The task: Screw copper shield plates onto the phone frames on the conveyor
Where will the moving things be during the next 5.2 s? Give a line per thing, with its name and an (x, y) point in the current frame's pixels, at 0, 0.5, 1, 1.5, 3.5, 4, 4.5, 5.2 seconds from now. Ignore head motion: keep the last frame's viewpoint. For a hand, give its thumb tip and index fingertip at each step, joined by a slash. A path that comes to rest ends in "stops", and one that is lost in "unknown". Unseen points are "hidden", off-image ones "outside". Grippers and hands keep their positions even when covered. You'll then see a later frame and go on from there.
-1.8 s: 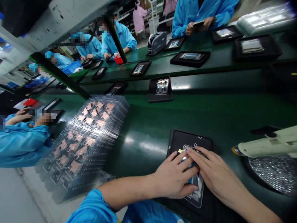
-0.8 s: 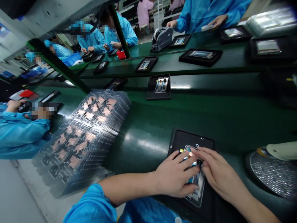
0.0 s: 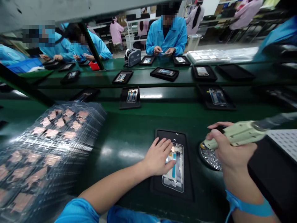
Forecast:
pale green electric screwdriver: (239, 134) (248, 145) (248, 144) (248, 144) hidden (202, 136) (195, 140) (194, 140)
left hand: (177, 162)/(174, 145) (177, 162)/(173, 145) (178, 162)/(174, 146) (178, 163)/(174, 146) (178, 164)/(176, 147) (180, 167)/(178, 151) stops
right hand: (209, 129)/(214, 127) (217, 135)/(225, 134) stops

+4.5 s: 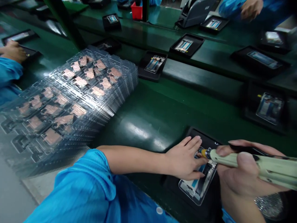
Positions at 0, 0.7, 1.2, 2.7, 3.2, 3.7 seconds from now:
left hand: (203, 176)/(207, 158) (204, 176)/(207, 158) (204, 177)/(208, 158) (207, 170)/(205, 160) (207, 171)/(202, 164) (208, 170)/(202, 165)

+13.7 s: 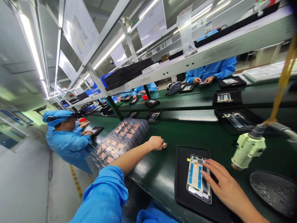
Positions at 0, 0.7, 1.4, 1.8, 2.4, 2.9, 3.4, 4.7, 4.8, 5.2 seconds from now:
pale green electric screwdriver: (247, 149) (247, 149) (247, 149) (247, 149) (247, 149) (247, 149) (247, 149) (247, 149) (247, 149) (264, 142)
copper shield plate: (164, 146) (183, 167) (194, 159) (200, 164) (209, 167) (206, 173) (203, 174) hidden hidden (214, 172)
copper shield plate: (164, 146) (163, 154) stops
left hand: (164, 147)/(162, 143) (184, 173)/(185, 174) (197, 165)/(196, 159) (204, 162)/(200, 161) (209, 173)/(209, 173) (203, 183)/(205, 186) (203, 183)/(205, 188) (206, 188)/(207, 177) (205, 186)/(207, 177) (212, 181)/(210, 166)
right hand: (204, 174)/(202, 165) (198, 181)/(188, 168) (216, 166)/(215, 166) (218, 166)/(216, 165) (218, 161)/(214, 162) (210, 164)/(207, 164) (209, 168)/(203, 165) (210, 173)/(199, 164) (210, 174)/(198, 164) (247, 148)/(278, 140)

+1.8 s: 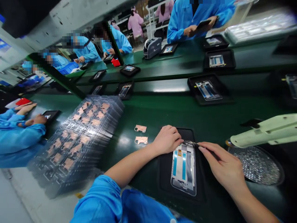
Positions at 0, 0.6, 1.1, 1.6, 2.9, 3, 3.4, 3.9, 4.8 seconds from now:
pale green electric screwdriver: (265, 132) (265, 132) (265, 132) (265, 132) (265, 132) (265, 132) (281, 125) (290, 145) (261, 153)
copper shield plate: (180, 143) (190, 147) (187, 155) (185, 156) hidden hidden (195, 151) stops
left hand: (183, 140)/(179, 139) (188, 151)/(188, 151) (185, 166)/(185, 165) (185, 166)/(185, 167) (188, 170)/(188, 158) (187, 169)/(188, 157) (191, 159)/(189, 144) (190, 156)/(192, 145) (192, 157)/(194, 144)
right hand: (202, 148)/(197, 145) (201, 142)/(196, 142) (194, 146)/(189, 145) (192, 149)/(185, 147) (191, 154)/(181, 145) (191, 154)/(180, 145) (242, 128)/(278, 115) (248, 135)/(256, 134) (247, 139)/(268, 138)

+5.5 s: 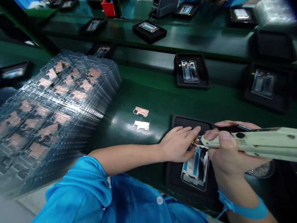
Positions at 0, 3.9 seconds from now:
pale green electric screwdriver: (255, 142) outside
left hand: (196, 148)/(200, 128) (140, 128)/(140, 129)
right hand: (218, 130)/(235, 125) outside/(206, 208)

